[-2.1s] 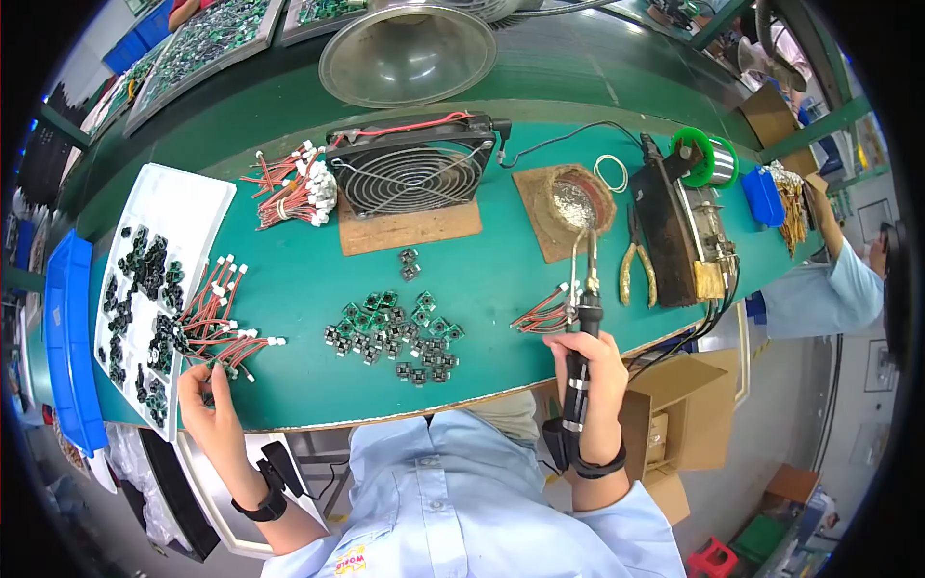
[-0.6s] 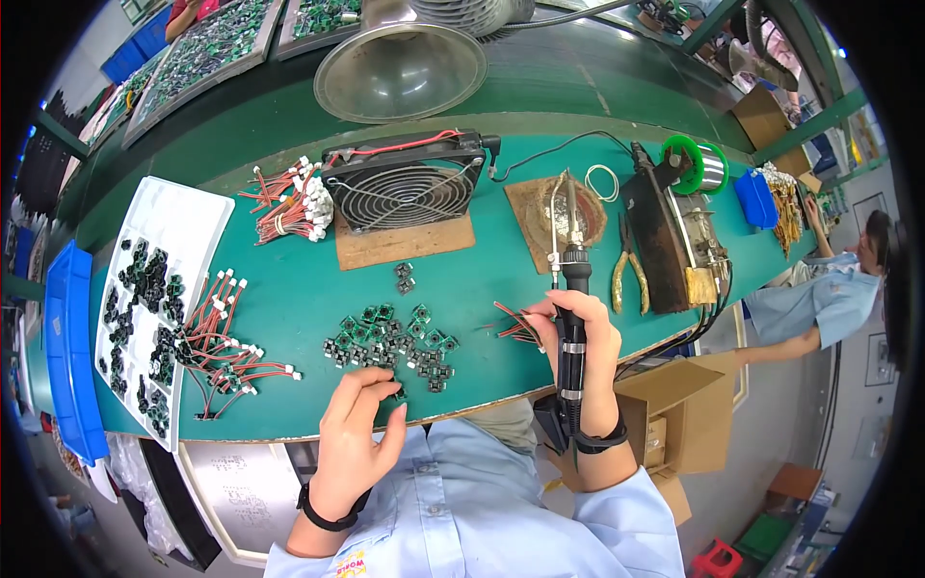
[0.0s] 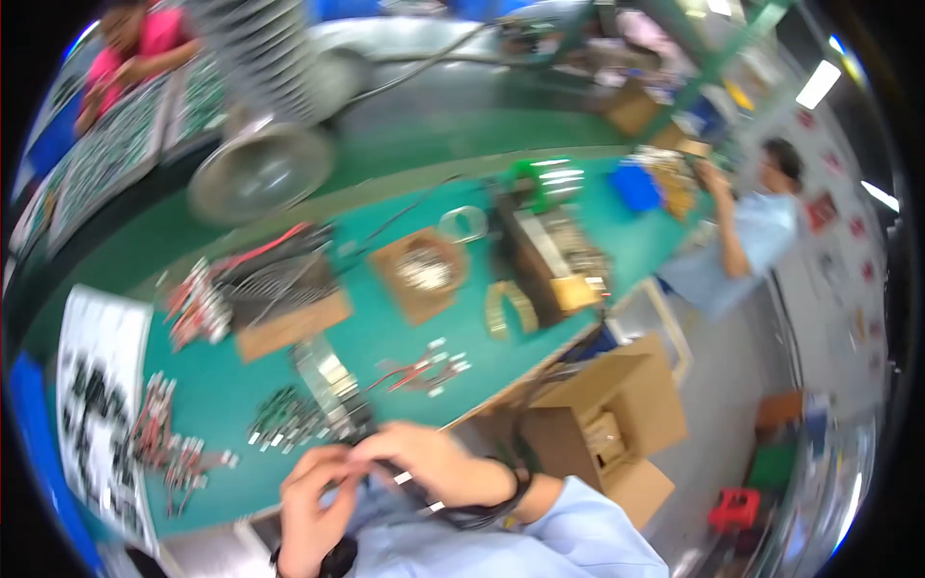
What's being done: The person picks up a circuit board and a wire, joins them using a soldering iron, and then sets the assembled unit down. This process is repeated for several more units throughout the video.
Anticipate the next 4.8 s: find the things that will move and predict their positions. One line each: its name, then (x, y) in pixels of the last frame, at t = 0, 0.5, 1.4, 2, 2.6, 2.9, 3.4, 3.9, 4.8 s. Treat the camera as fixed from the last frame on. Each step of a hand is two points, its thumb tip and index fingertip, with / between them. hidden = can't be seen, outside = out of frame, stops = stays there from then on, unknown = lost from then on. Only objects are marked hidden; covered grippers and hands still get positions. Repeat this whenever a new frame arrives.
black soldering iron with solder feed tube: (369, 433) (342, 439) (379, 423) (395, 409) (368, 419) (365, 423) (364, 434) stops
small green circuit board: hidden hidden (337, 452) (341, 469) (337, 492) (338, 499) (335, 500) (336, 496) (337, 490)
red and black wire with white connector: hidden hidden hidden (374, 466) (355, 483) (356, 490) stops
left hand: (354, 485)/(357, 468) (328, 474)/(337, 473) (334, 475)/(328, 457) (332, 471)/(329, 452) (324, 487)/(328, 472) (323, 496)/(328, 480) (323, 500)/(325, 480) unknown
right hand: (377, 467)/(358, 456) (365, 483)/(344, 479) (375, 465)/(367, 444) (369, 470)/(388, 434) (354, 491)/(363, 447) (354, 497)/(361, 456) (351, 508)/(354, 473) (348, 503)/(351, 471) (353, 493)/(344, 467)

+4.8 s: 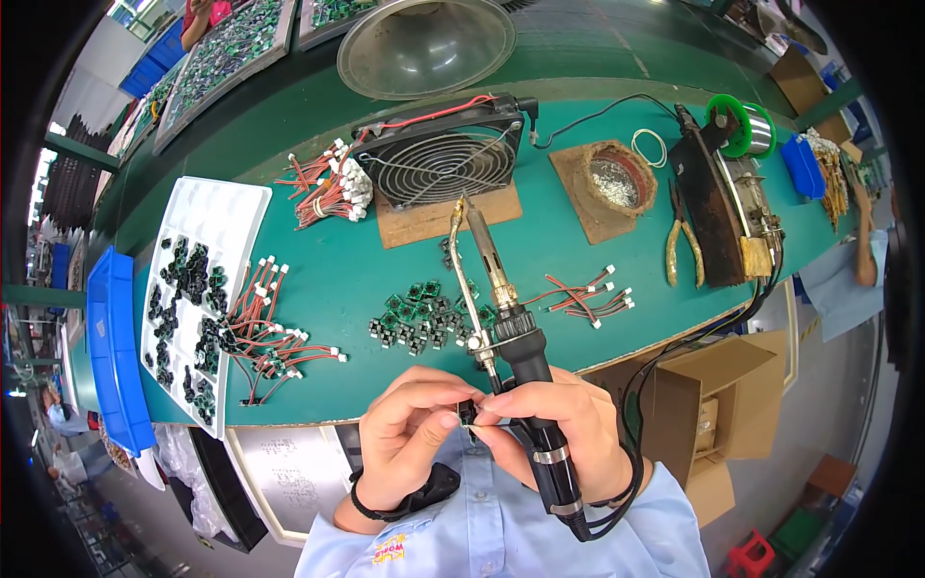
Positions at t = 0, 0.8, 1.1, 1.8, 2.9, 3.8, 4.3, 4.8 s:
black soldering iron with solder feed tube: (526, 355) (525, 358) (528, 356) (525, 359) (540, 348) (611, 374) (551, 431) (549, 430)
small green circuit board: (467, 415) (474, 415) (475, 415) (475, 415) (481, 409) (446, 366) (447, 355) (448, 356)
red and black wire with white connector: (491, 423) (498, 421) (498, 420) (499, 423) (506, 407) (492, 336) (490, 314) (491, 315)
left hand: (453, 417)/(463, 394) (459, 417)/(467, 393) (461, 415)/(469, 395) (458, 416)/(468, 394) (469, 421)/(473, 395) (431, 365)/(427, 368) (438, 357)/(435, 362) unknown
right hand: (486, 423)/(498, 395) (489, 425)/(506, 391) (485, 425)/(511, 391) (494, 431)/(500, 396) (494, 418)/(508, 377) (582, 444)/(641, 360) (540, 470)/(555, 436) (540, 469)/(551, 435)

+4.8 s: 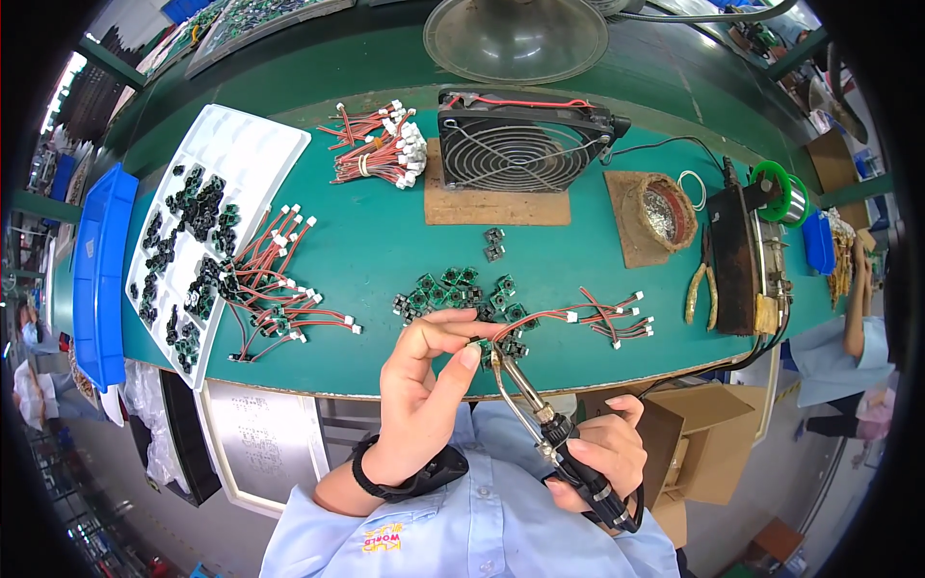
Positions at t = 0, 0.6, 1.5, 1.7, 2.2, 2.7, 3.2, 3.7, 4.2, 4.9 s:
black soldering iron with solder feed tube: (561, 439) (561, 441) (561, 443) (656, 396) (672, 328) (596, 302) (622, 334) (548, 364) (605, 348) (601, 341)
small green circuit board: (482, 349) (483, 350) (480, 350) (470, 355) (445, 355) (427, 349) (510, 412) (500, 415) (496, 376) (495, 368)
red and black wire with white connector: (534, 316) (533, 317) (527, 309) (526, 321) (506, 327) (481, 313) (498, 330) (514, 347) (529, 362) (537, 352)
red and black wire with white connector: hidden hidden hidden hidden hidden (568, 308) (549, 362) (549, 376) (549, 390) (548, 393)

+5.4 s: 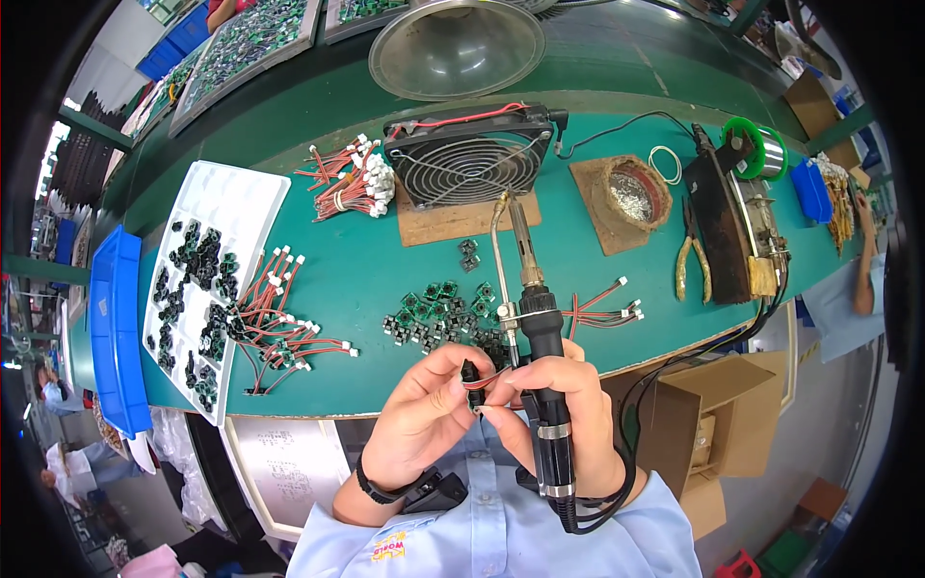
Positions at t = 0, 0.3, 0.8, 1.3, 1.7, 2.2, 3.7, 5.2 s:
black soldering iron with solder feed tube: (543, 335) (539, 340) (540, 343) (538, 345) (538, 343) (537, 344) (531, 344) (620, 341)
small green circuit board: (473, 383) (472, 385) (472, 386) (472, 385) (470, 385) (471, 387) (474, 389) (453, 360)
red and black wire with white connector: (488, 380) (489, 381) (489, 382) (488, 384) (484, 386) (484, 387) (485, 392) (467, 343)
red and black wire with white connector: (499, 407) (498, 412) (499, 409) (499, 409) (500, 408) (503, 408) (504, 407) (515, 351)
left hand: (455, 383)/(477, 365) (455, 382)/(476, 363) (457, 384)/(471, 362) (451, 389)/(476, 365) (453, 389)/(474, 363) (454, 389)/(474, 367) (463, 393)/(475, 371) (453, 365)/(455, 360)
right hand: (490, 411)/(512, 380) (489, 413)/(510, 388) (491, 409)/(514, 385) (488, 409)/(517, 384) (497, 411)/(506, 383) (496, 410)/(508, 381) (508, 421)/(512, 388) (541, 404)/(584, 350)

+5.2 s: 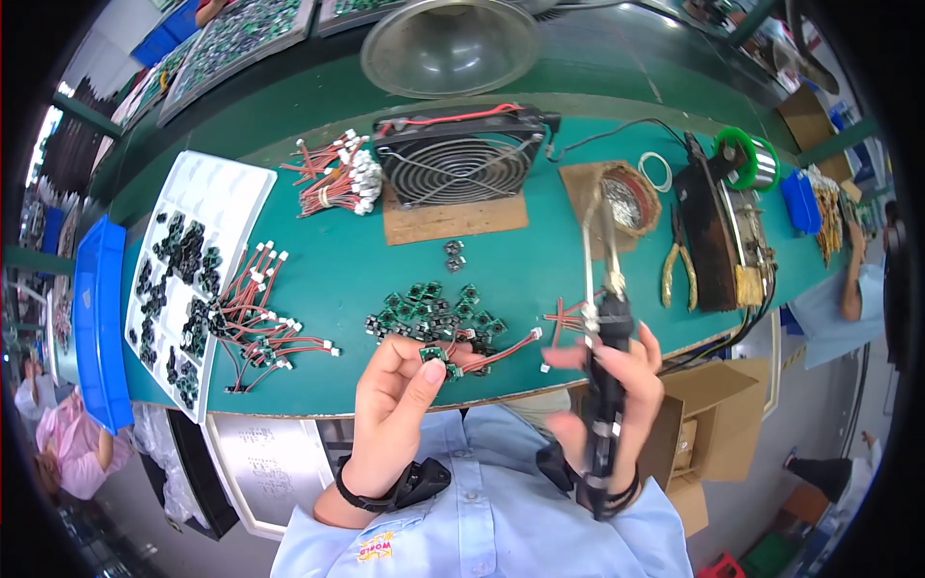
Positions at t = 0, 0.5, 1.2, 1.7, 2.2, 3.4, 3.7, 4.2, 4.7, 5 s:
black soldering iron with solder feed tube: (610, 347) (538, 432) (536, 433) (535, 433) (534, 434) (645, 380) (563, 443) (557, 442) (641, 321) (641, 320)
small green circuit board: (439, 361) (423, 334) (430, 340) (430, 341) (431, 343) (427, 350) (435, 355) (441, 356) (434, 363) (437, 374)
red and black wire with white connector: (454, 344) (430, 313) (436, 316) (437, 317) (438, 317) (444, 333) (448, 334) (451, 337) (467, 341) (474, 345)
red and black wire with white connector: (503, 354) (479, 313) (485, 317) (485, 317) (485, 316) (494, 341) (496, 345) (500, 346) (511, 366) (520, 384)
left hand: (440, 366)/(441, 361) (426, 342)/(421, 341) (430, 347)/(428, 339) unknown
right hand: (527, 408)/(574, 355) (524, 470)/(547, 426) unknown

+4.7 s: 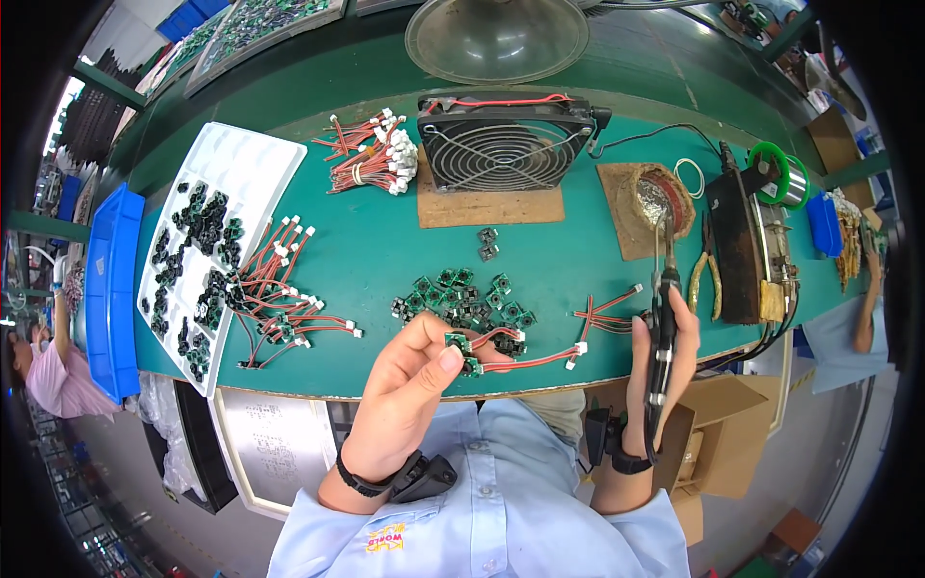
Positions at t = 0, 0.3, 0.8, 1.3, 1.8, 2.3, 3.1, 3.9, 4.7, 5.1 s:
black soldering iron with solder feed tube: (665, 325) (665, 324) (652, 335) (633, 319) (622, 301) (669, 316) (616, 359) (561, 359) (564, 355) (568, 355)
small green circuit board: (462, 353) (465, 365) (465, 378) (253, 340) (245, 359) stops
red and black wire with white connector: (496, 332) (504, 337) (488, 342) (289, 304) (281, 316) stops
red and black wire with white connector: (535, 361) (544, 379) (543, 373) (306, 323) stops
small green circuit board: hidden hidden hidden hidden hidden (541, 345) (514, 386) (494, 411) stops
red and black wire with white connector: hidden hidden hidden hidden hidden (603, 327) (546, 392) (521, 416) (527, 419) (528, 420)
left hand: (455, 351)/(465, 346) (456, 364)/(465, 360) (451, 380)/(450, 374) (256, 328)/(253, 325) (483, 381)/(488, 362) (528, 365)/(533, 343) (506, 398)/(525, 375) (478, 410)/(496, 388) stops
right hand: (645, 331)/(683, 304) (638, 336)/(672, 303) (620, 356)/(648, 323) (589, 329)/(615, 316) (603, 324)/(610, 299) (621, 324)/(657, 307) (554, 398)/(602, 367) (509, 422)/(547, 376) stops

